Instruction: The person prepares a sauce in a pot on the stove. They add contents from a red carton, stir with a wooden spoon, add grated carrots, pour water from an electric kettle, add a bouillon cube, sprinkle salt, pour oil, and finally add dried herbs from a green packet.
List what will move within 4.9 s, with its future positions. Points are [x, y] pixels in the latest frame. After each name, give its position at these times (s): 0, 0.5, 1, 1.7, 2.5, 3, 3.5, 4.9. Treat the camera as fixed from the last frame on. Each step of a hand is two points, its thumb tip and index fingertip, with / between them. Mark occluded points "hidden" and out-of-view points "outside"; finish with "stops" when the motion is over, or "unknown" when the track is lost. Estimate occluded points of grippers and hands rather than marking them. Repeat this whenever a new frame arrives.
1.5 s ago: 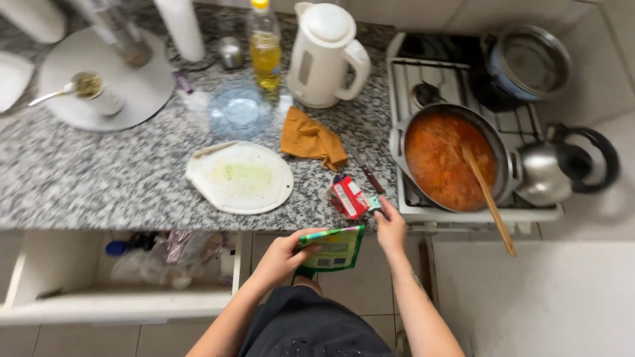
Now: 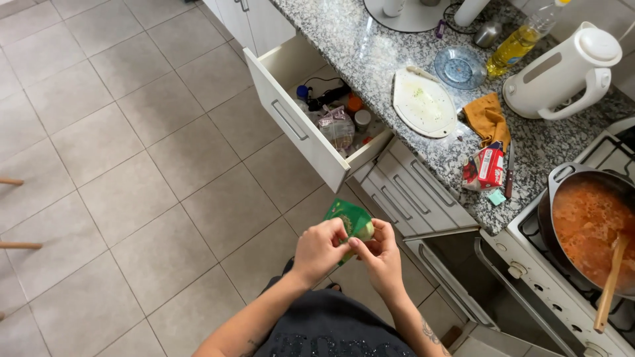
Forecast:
green herb packet: [348, 224] [317, 194] [324, 173] [422, 238] outside outside outside outside
left hand: [358, 240]/[336, 243] [336, 220]/[325, 220] [333, 213]/[324, 203] [428, 240]/[426, 235] outside outside outside [597, 169]/outside
right hand: [356, 239]/[364, 225] [341, 215]/[336, 205] [344, 204]/[341, 198] [450, 234]/[451, 225] [582, 221]/[630, 177] [603, 206]/outside outside outside

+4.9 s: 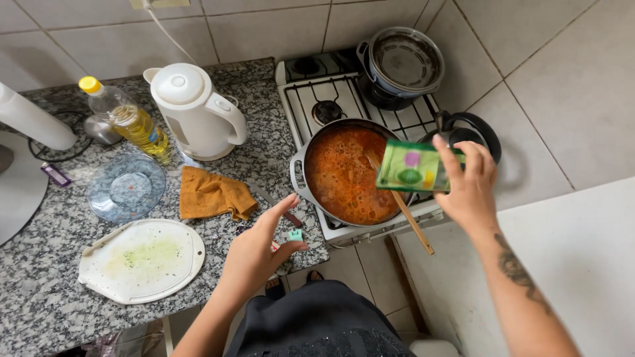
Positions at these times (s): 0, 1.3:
green herb packet: [417, 167] [382, 157]
left hand: [307, 247]/[293, 196] [311, 213]/[313, 194]
right hand: [439, 182]/[442, 138] [389, 155]/[352, 151]

